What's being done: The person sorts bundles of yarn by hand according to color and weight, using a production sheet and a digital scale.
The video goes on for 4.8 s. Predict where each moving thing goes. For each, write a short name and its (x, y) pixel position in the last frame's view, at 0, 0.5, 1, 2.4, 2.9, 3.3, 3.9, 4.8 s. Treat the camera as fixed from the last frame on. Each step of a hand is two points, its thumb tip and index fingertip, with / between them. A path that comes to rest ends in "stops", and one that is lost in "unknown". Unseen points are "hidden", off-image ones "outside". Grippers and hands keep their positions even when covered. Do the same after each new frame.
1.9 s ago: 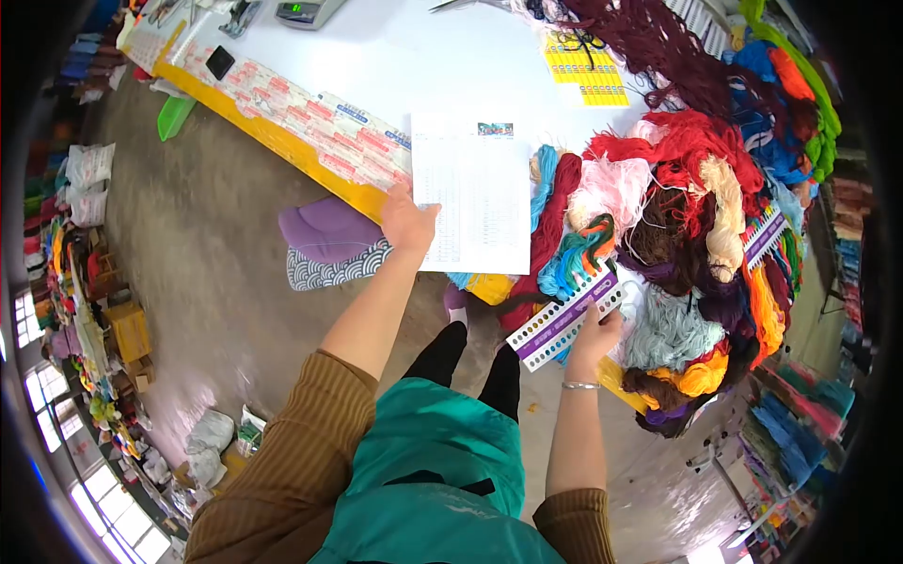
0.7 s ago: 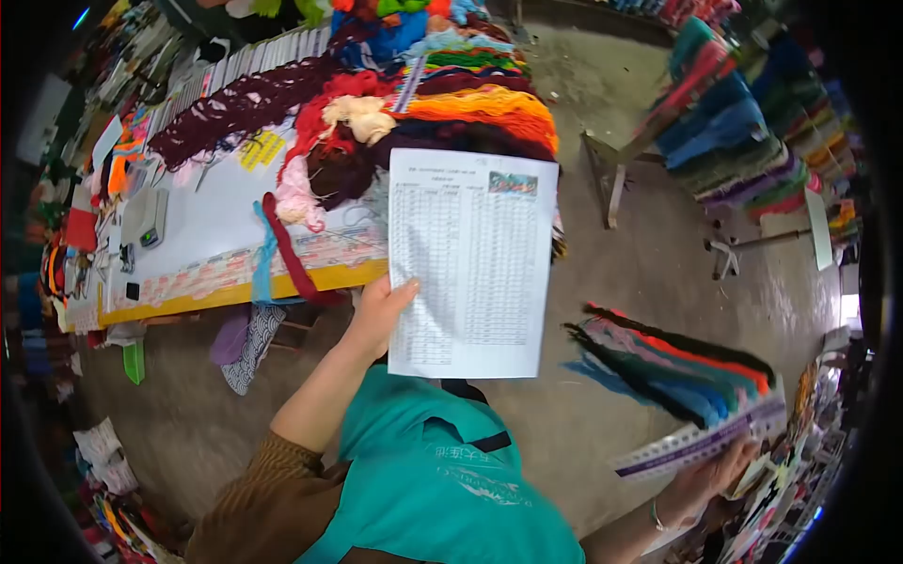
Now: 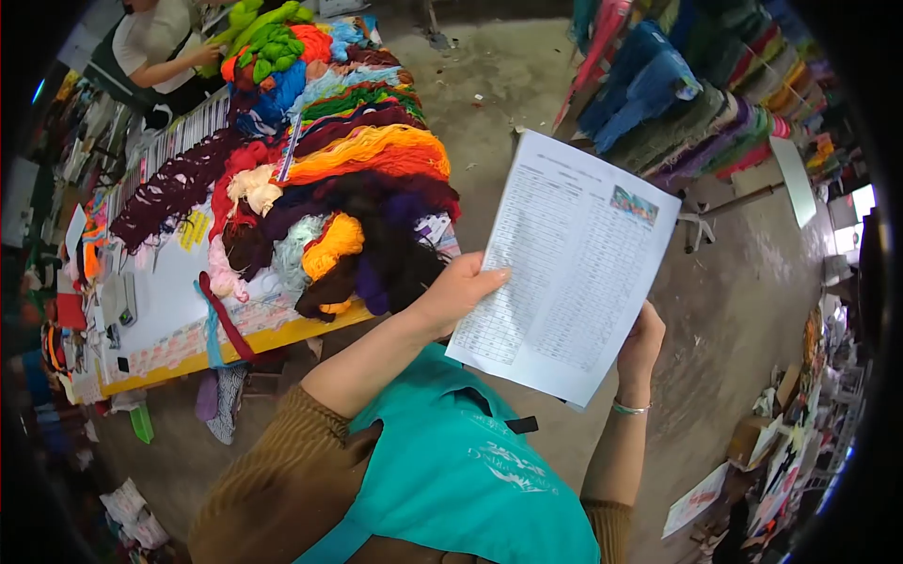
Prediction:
white printed production sheet: (564, 268) (586, 134) (564, 35) outside outside outside outside outside
white and purple thread card with colored threads: (581, 400) (629, 245) (632, 110) outside outside outside outside outside
dark brown-black yarn bundle: (391, 257) (394, 256) (351, 258) hidden hidden hidden hidden hidden
left hand: (505, 276)/(520, 270) (371, 196)/(336, 199) (296, 207)/(268, 224) unknown
right hand: (642, 303)/(621, 294) (634, 145)/(632, 162) (609, 35)/(597, 37) outside outside outside outside outside

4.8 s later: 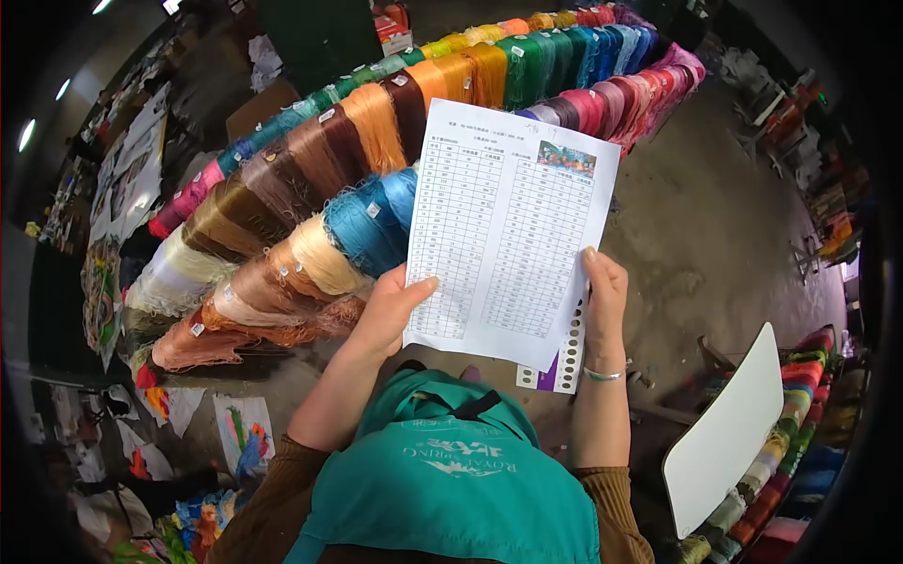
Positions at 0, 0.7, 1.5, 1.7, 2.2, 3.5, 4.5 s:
white printed production sheet: (509, 234) (460, 129) (403, 133) (401, 139) (398, 149) (426, 112) (426, 112)
white and purple thread card with colored threads: (562, 352) (655, 123) (503, 80) stops
right hand: (591, 252)/(568, 261) (708, 79)/(675, 76) (504, 47)/(493, 52) (513, 49)/(502, 46) (623, 74)/(617, 71) (657, 125)/(655, 125) (646, 110)/(647, 110)

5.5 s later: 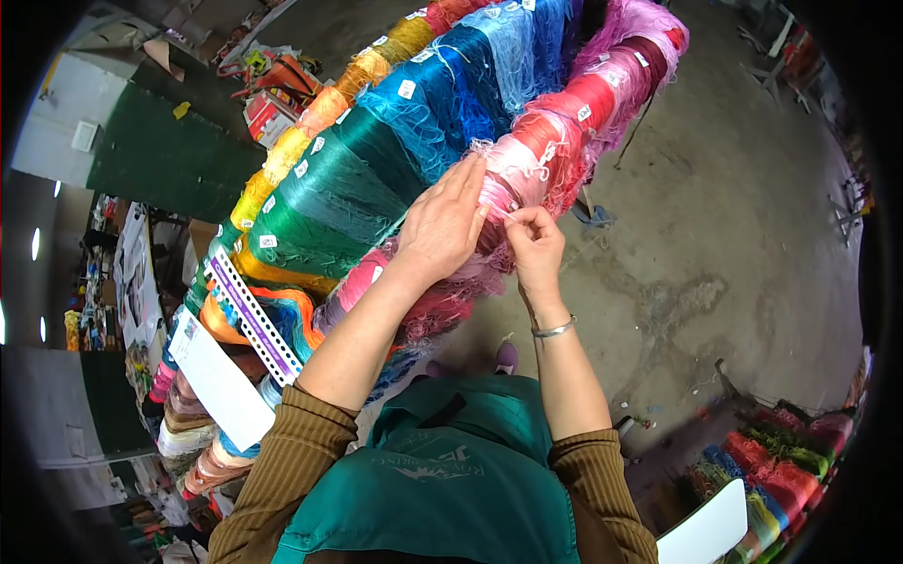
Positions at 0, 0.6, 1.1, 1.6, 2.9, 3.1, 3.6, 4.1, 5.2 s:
bunch of pink thread strands: (499, 213) (500, 214) (500, 214) (501, 222) (578, 308) (524, 222) (513, 227) (525, 226) (532, 235)
right hand: (506, 221)/(510, 221) (499, 219)/(504, 212) (510, 220)/(509, 222) (519, 223)/(504, 223) (575, 303)/(573, 302) (504, 228)/(506, 221) (517, 231)/(514, 229) (513, 229)/(510, 225) (551, 258)/(553, 261)

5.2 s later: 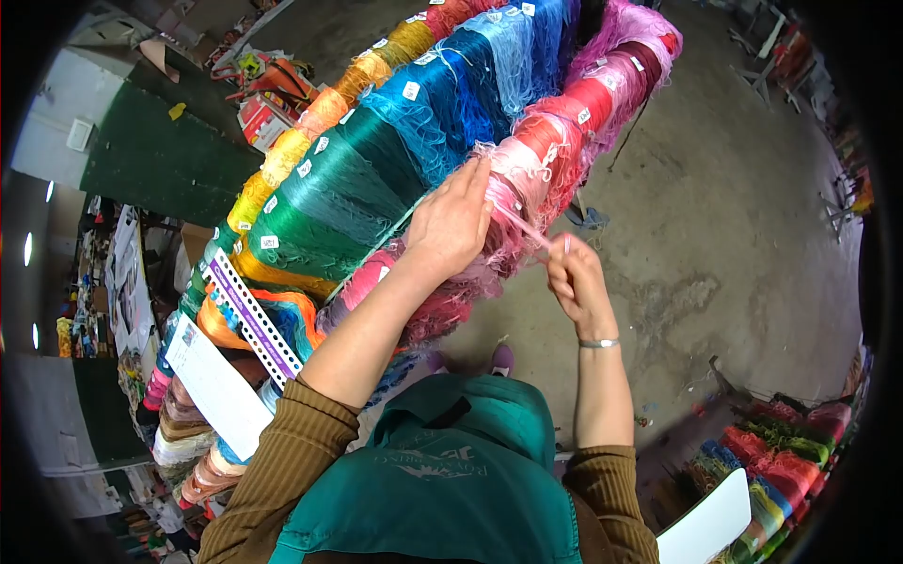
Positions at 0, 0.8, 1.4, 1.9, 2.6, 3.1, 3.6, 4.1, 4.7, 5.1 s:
bunch of pink thread strands: (536, 234) (593, 299) (538, 222) (539, 220) (537, 220) (533, 219) (533, 220) (525, 222) (593, 297) (671, 429)
right hand: (555, 256)/(556, 259) (573, 292)/(575, 293) (510, 228)/(511, 228) (508, 229)/(512, 223) (515, 225)/(517, 228) (512, 224)/(514, 219) (510, 224)/(514, 220) (524, 226)/(528, 229) (639, 333)/(633, 331) (653, 418)/(651, 422)

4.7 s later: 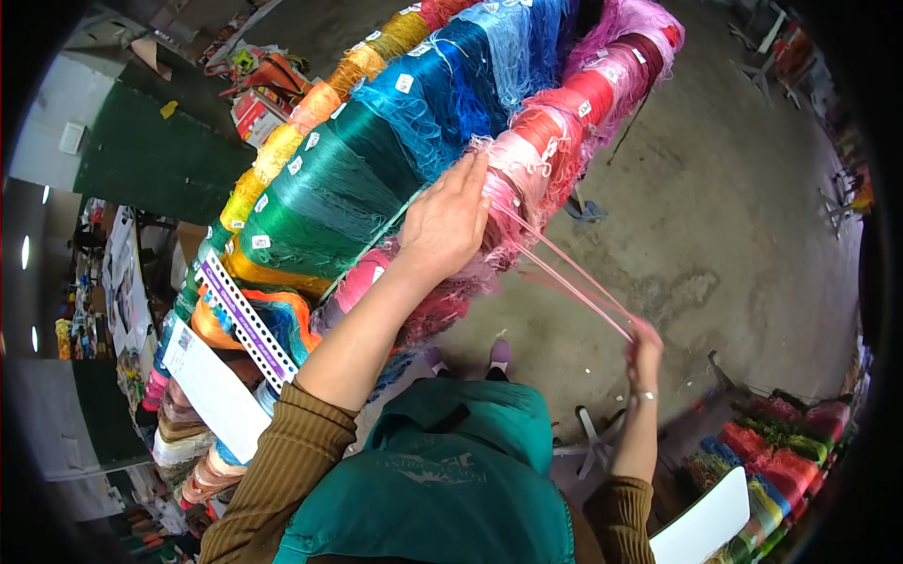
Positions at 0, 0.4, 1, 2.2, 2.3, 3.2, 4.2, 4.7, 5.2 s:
bunch of pink thread strands: (593, 293) (670, 426) (534, 223) (533, 226) (532, 225) (536, 225) (649, 382) (540, 368) (466, 377)
right hand: (639, 331)/(633, 328) (652, 415)/(651, 419) (508, 227)/(511, 223) (517, 227)/(514, 231) (515, 229)/(511, 231) (518, 225)/(513, 225) (636, 383)/(636, 388) (563, 374)/(561, 379) (474, 385)/(477, 385)

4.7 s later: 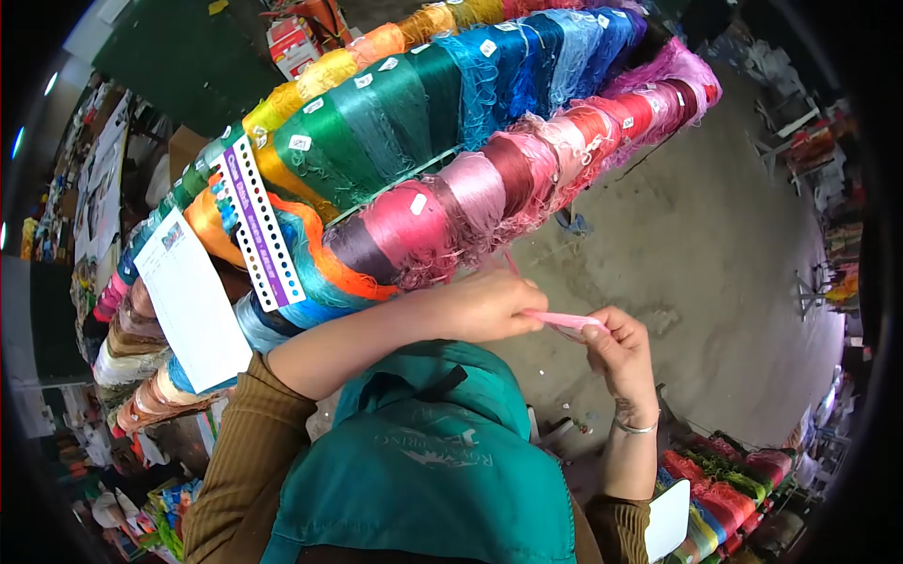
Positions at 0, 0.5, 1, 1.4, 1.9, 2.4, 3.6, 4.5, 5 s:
white and purple thread card with colored threads: (258, 226) (258, 226) (258, 226) (258, 226) (258, 226) (278, 232) (306, 273) (290, 277) (291, 279)
bunch of pink thread strands: (564, 320) (505, 310) (436, 347) (245, 345) (228, 301) (239, 239) (274, 290) (260, 295) (265, 298)
left hand: (534, 329)/(537, 316) (416, 308)/(436, 307) (331, 380)/(333, 374) (238, 343)/(246, 324) (220, 293)/(225, 269) (249, 254)/(252, 246) (261, 303)/(268, 302) (249, 304)/(257, 310) (241, 302)/(264, 308)
right hand: (586, 328)/(581, 333) (468, 343)/(469, 344) (484, 343)/(504, 308) (235, 362)/(235, 295) (237, 305)/(227, 300) (238, 240)/(237, 239) (287, 290)/(285, 278) (267, 294)/(281, 277) (268, 293)/(285, 278)

